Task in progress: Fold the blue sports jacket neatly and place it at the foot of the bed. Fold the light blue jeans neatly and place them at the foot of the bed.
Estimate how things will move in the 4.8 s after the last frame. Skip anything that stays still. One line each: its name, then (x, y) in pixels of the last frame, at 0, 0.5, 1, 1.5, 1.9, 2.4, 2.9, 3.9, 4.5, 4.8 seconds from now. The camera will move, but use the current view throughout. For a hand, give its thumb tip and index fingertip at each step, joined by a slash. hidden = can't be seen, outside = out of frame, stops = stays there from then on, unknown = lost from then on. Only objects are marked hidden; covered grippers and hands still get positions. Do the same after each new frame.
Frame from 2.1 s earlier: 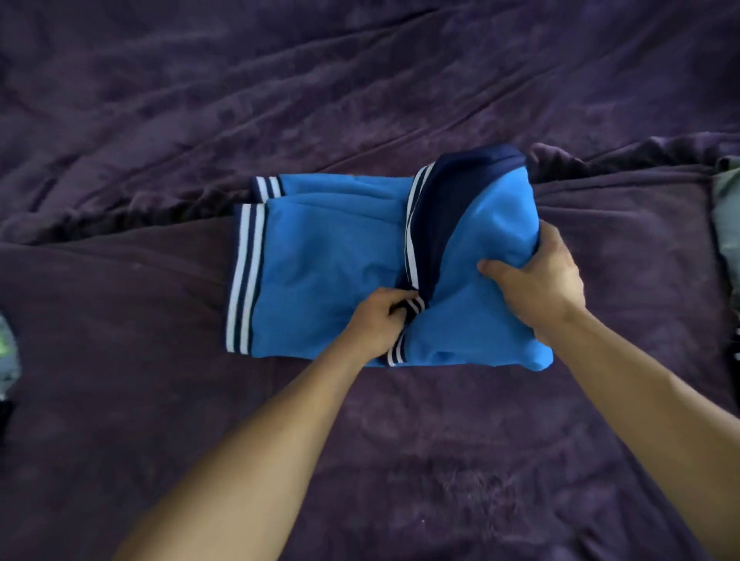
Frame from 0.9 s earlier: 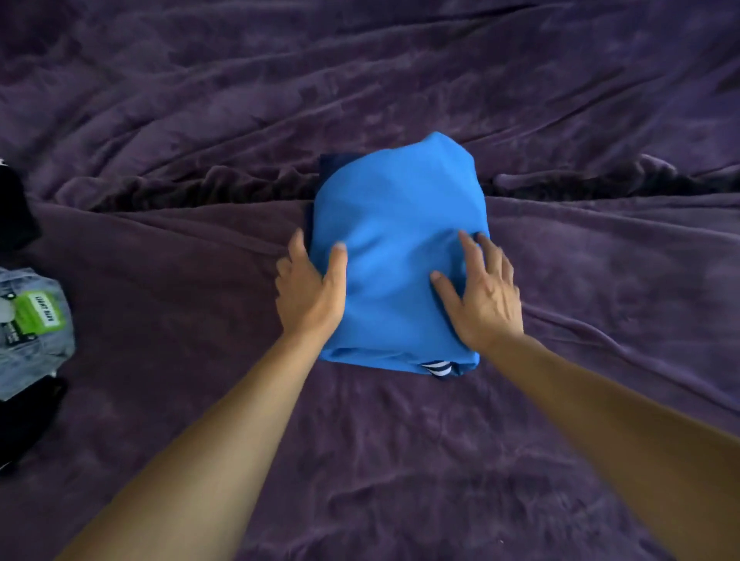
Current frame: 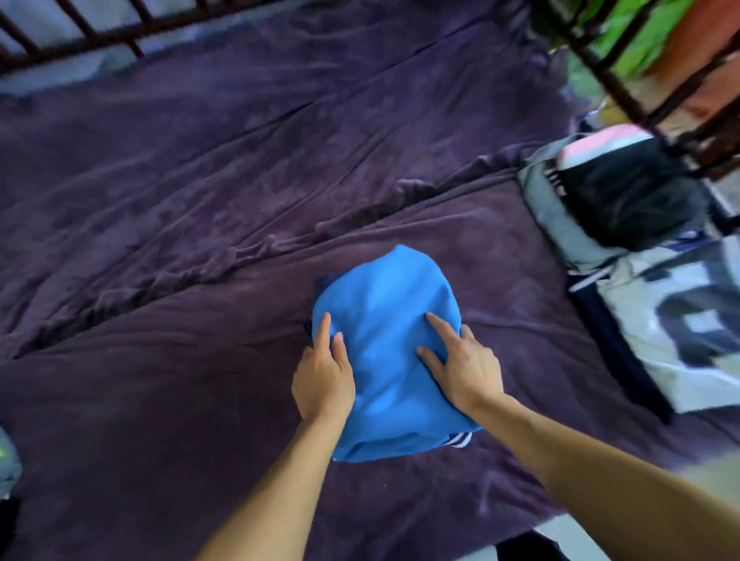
blue sports jacket: (391, 353) (660, 266) (693, 168) (647, 189) stops
left hand: (338, 333)/(326, 311) (600, 235)/(573, 224) (654, 166)/(616, 147) (597, 196)/(593, 168) (618, 209)/(603, 197) (624, 452)/(594, 439) outside outside outside outside
right hand: (420, 344)/(430, 308) (707, 243)/(706, 201) (731, 151)/(738, 118) (632, 203)/(649, 178) (686, 209)/(683, 191) (719, 379)/(696, 361) outside outside outside outside

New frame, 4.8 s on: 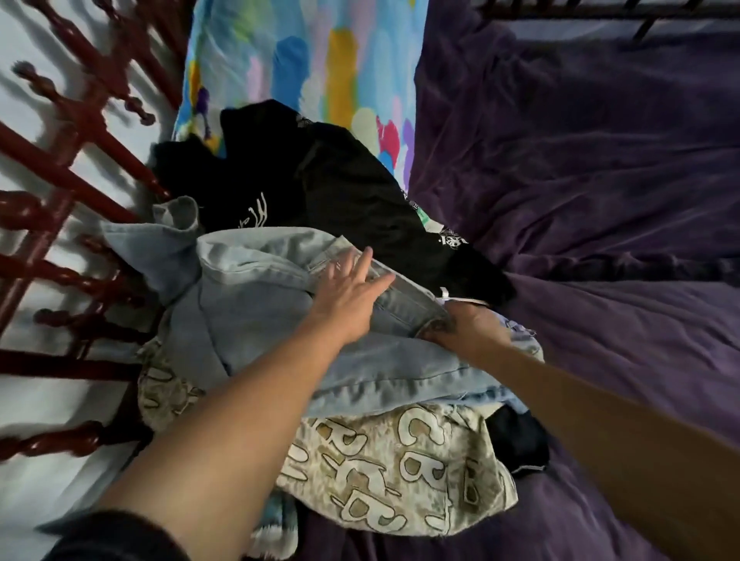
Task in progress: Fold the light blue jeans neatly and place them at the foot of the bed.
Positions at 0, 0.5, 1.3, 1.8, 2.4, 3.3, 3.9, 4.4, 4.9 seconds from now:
light blue jeans: (306, 324) (368, 376) hidden hidden hidden outside outside outside outside
left hand: (358, 305)/(391, 268) (376, 352)/(379, 333) unknown
right hand: (428, 333)/(442, 316) (509, 413)/(520, 399) unknown

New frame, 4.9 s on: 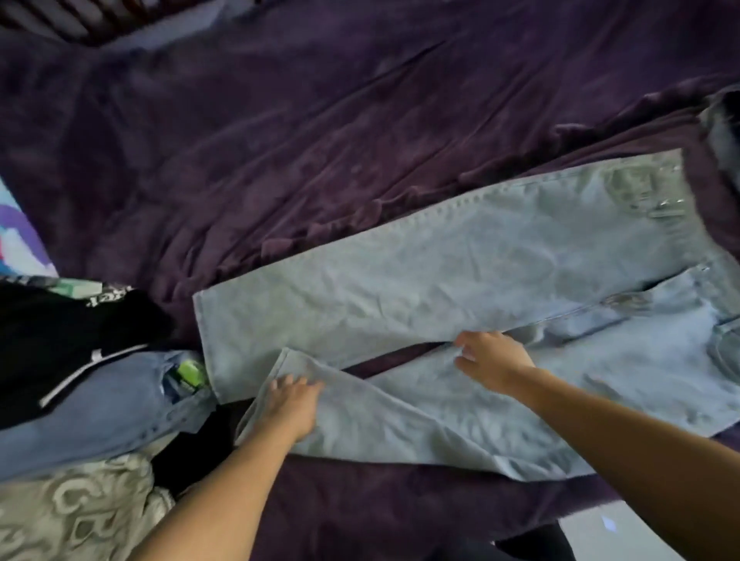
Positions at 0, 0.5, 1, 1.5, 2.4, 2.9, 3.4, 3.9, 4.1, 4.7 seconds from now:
light blue jeans: (486, 307) (438, 330) (423, 354) (442, 363) (469, 336) (443, 277) (413, 284) (413, 284) (413, 284) (379, 289)
left hand: (308, 406)/(322, 376) (245, 464)/(252, 467) (236, 480)/(235, 472) (405, 459)/(406, 445) (546, 434)/(547, 427) (450, 237)/(452, 235) (433, 336)/(427, 325) (317, 467)/(303, 445) (310, 490)/(312, 441) (160, 337)/(159, 355)
right hand: (457, 359)/(455, 345) (339, 502)/(326, 501) (356, 519)/(338, 490) (586, 436)/(586, 420) outside (721, 154)/(710, 163) (611, 276)/(605, 277) (456, 325)/(455, 324) (387, 305)/(381, 290) (335, 242)/(340, 238)

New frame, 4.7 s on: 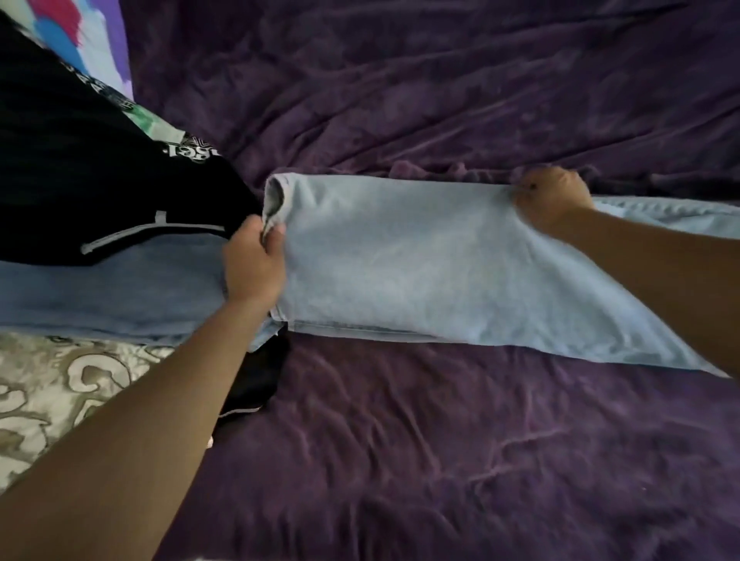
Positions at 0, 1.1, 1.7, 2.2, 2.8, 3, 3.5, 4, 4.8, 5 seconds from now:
light blue jeans: (486, 266) (632, 273) (646, 283) (658, 276) (620, 274) (602, 275) (614, 286) (536, 261) (498, 268) (505, 271)
left hand: (276, 223)/(268, 245) (598, 276)/(571, 259) (554, 317)/(558, 287) (682, 336)/(681, 304) (551, 331)/(537, 313) (566, 327)/(553, 307) (599, 347)/(596, 315) (389, 334)/(405, 330) (469, 300)/(450, 262) (479, 269)/(460, 231)
right hand: (518, 192)/(518, 191) (647, 294)/(656, 275) (687, 334)/(683, 316) outside (636, 310)/(620, 284) (694, 297)/(695, 274) outside (475, 305)/(485, 281) (512, 292)/(531, 256) (518, 293)/(542, 256)

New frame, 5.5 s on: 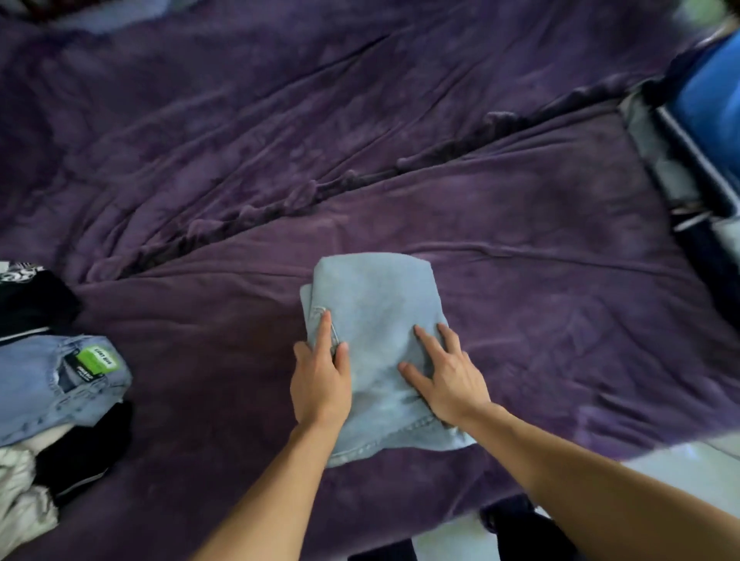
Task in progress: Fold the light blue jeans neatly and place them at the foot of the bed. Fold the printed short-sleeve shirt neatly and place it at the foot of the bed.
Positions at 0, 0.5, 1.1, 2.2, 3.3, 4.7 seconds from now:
light blue jeans: (382, 353) outside outside outside stops
beige letter-print short-sleeve shirt: (23, 497) (23, 497) (23, 497) (23, 497) (23, 497) outside
left hand: (345, 342)/(327, 308) outside/(719, 271) outside outside outside outside
right hand: (402, 361)/(418, 322) outside outside outside outside outside/(2, 482)

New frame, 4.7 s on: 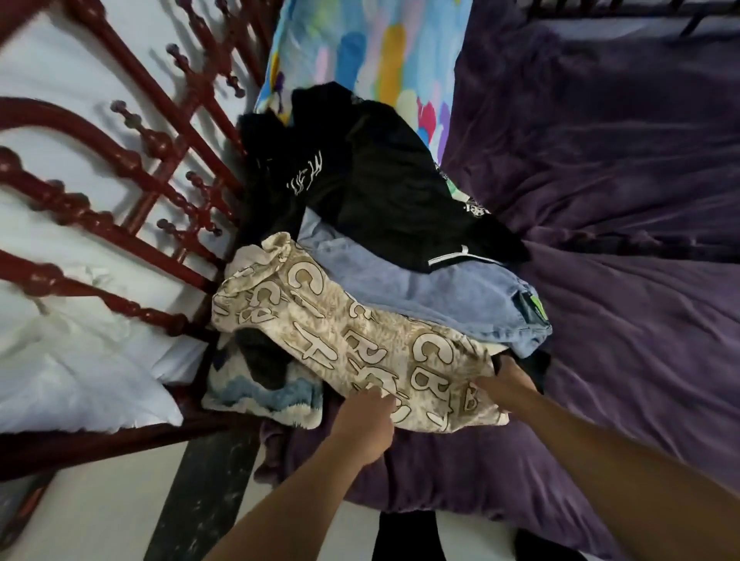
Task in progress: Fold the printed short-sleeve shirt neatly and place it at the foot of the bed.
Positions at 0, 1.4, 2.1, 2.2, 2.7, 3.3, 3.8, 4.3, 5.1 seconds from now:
beige letter-print short-sleeve shirt: (358, 347) hidden hidden hidden hidden hidden outside outside outside
left hand: (388, 412)/(390, 399) (538, 426)/(482, 533) unknown

